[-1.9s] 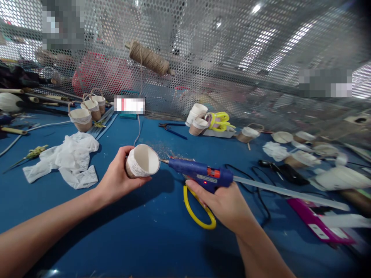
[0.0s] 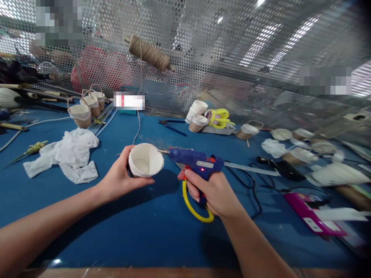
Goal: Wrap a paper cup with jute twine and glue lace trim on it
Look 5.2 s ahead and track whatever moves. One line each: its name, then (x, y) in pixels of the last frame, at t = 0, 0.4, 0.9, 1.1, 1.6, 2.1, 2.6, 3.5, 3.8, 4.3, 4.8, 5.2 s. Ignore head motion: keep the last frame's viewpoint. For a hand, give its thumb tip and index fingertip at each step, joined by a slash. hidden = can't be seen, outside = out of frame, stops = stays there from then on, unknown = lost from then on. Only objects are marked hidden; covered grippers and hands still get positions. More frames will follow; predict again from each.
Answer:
blue hot glue gun: (198, 164) (198, 165) (201, 159) (191, 161) (190, 165) (198, 166) (196, 161) (191, 167) (198, 166) (198, 167) (196, 160) (188, 160)
left hand: (152, 179)/(141, 150) (152, 179)/(143, 152) (152, 178)/(140, 151) (156, 180)/(143, 152) (152, 175)/(142, 150) (151, 177)/(144, 151) (155, 181)/(137, 152) (152, 177)/(140, 150) (153, 180)/(142, 151) (154, 184)/(148, 156) (153, 180)/(139, 150) (150, 173)/(142, 147)
right hand: (184, 168)/(181, 178) (182, 171)/(181, 178) (189, 166)/(185, 176) (184, 166)/(179, 177) (177, 170)/(174, 180) (182, 171)/(188, 185) (186, 165)/(181, 176) (177, 172)/(180, 184) (181, 171)/(183, 179) (181, 174)/(187, 183) (186, 165)/(182, 177) (181, 165)/(176, 176)

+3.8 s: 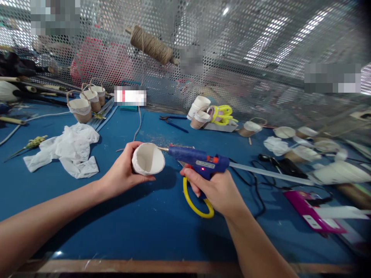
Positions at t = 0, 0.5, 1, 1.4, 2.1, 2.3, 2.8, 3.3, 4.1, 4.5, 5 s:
twine-wrapped paper cup with lace trim: (148, 160) (150, 163) (145, 157) (147, 154) (147, 155) (147, 156) (144, 154) (143, 153) stops
blue hot glue gun: (201, 162) (200, 164) (199, 156) (190, 156) (194, 162) (199, 161) (202, 165) (200, 165) (201, 166) (200, 167) (203, 165)
left hand: (154, 176)/(143, 147) (155, 180)/(149, 152) (154, 176)/(140, 146) (151, 169)/(143, 143) (150, 169)/(143, 144) (150, 170)/(143, 144) (151, 169)/(140, 143) (149, 167)/(139, 142) (148, 165)/(141, 140) (147, 164)/(140, 139) (147, 164)/(138, 140)
right hand: (183, 167)/(184, 175) (182, 170)/(188, 179) (189, 161)/(183, 173) (183, 161)/(178, 172) (180, 167)/(184, 179) (185, 167)/(184, 175) (187, 170)/(191, 180) (186, 170)/(190, 179) (187, 172)/(189, 176) (187, 174)/(185, 173) (187, 172)/(190, 181)

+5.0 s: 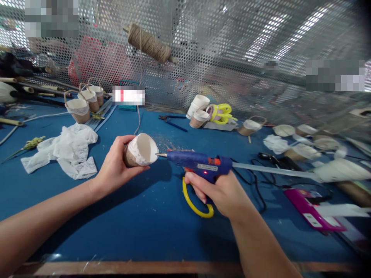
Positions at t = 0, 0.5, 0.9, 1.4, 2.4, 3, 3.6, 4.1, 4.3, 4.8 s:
twine-wrapped paper cup with lace trim: (141, 151) (146, 155) (146, 155) (147, 157) (145, 153) (145, 153) (147, 157) (143, 154) stops
blue hot glue gun: (202, 164) (199, 155) (198, 157) (199, 159) (192, 156) (195, 159) (194, 162) (198, 155) (191, 157) (188, 164)
left hand: (146, 164)/(136, 140) (151, 173)/(140, 144) (151, 174)/(141, 144) (151, 176)/(142, 147) (152, 169)/(145, 145) (149, 167)/(142, 143) (149, 171)/(146, 146) (150, 170)/(141, 146) stops
right hand: (185, 172)/(189, 181) (186, 163)/(183, 171) (185, 165)/(182, 172) (185, 167)/(186, 178) (184, 162)/(181, 166) (180, 165)/(181, 174) (180, 168)/(186, 180) (186, 162)/(182, 170) (181, 163)/(177, 171) (175, 170)/(182, 181)

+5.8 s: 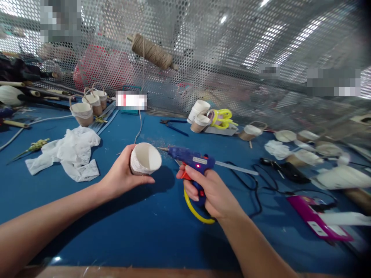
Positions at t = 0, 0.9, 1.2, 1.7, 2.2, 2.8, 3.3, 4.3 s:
twine-wrapped paper cup with lace trim: (145, 160) (146, 159) (146, 158) (146, 158) (146, 158) (146, 158) (147, 158) (153, 176)
blue hot glue gun: (193, 161) (192, 161) (200, 159) (200, 163) (198, 163) (202, 159) (202, 161) (204, 163)
left hand: (153, 178)/(142, 149) (153, 175)/(145, 149) (153, 173)/(146, 149) (153, 174)/(145, 149) (153, 175)/(146, 149) (153, 172)/(146, 150) (154, 176)/(147, 151) (148, 197)/(161, 166)
right hand: (184, 165)/(180, 174) (181, 168)/(178, 176) (188, 166)/(184, 175) (186, 170)/(184, 179) (186, 171)/(183, 180) (190, 167)/(185, 174) (190, 168)/(186, 176) (194, 171)/(191, 180)

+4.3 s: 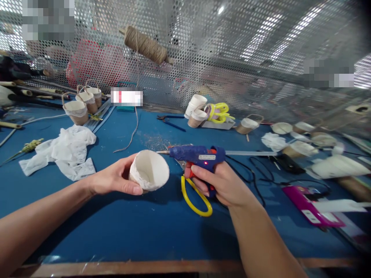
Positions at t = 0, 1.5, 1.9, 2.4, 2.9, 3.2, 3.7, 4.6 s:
twine-wrapped paper cup with lace trim: (148, 171) (143, 170) (142, 167) (140, 159) (143, 159) (142, 155) (141, 151) (145, 154)
left hand: (143, 193)/(157, 162) (132, 161)/(151, 160) (137, 159)/(153, 157) (135, 160)/(145, 149) (138, 166)/(147, 151) (141, 169)/(144, 145) (144, 169)/(140, 139) (140, 159)/(145, 146)
right hand: (189, 165)/(187, 174) (188, 168)/(185, 176) (185, 170)/(187, 180) (185, 173)/(189, 183) (188, 167)/(187, 178) (186, 172)/(188, 183) (185, 171)/(186, 181) (187, 169)/(189, 180)

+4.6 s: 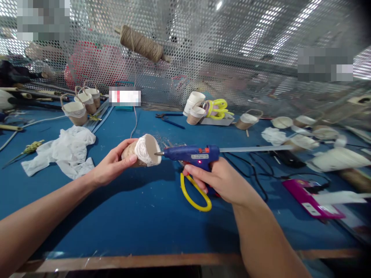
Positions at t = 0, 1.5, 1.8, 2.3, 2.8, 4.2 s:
blue hot glue gun: (194, 155) (196, 151) (203, 151) (198, 155) (205, 149) (195, 152)
left hand: (138, 156)/(143, 144) (130, 141)/(139, 140) (136, 155)/(139, 140) (137, 156)/(137, 139) (130, 146)/(138, 142) (133, 152)/(133, 138)
right hand: (184, 165)/(187, 176) (186, 160)/(183, 172) (189, 161)/(191, 174) (188, 165)/(188, 175) (192, 158)/(188, 168) (183, 162)/(182, 172)

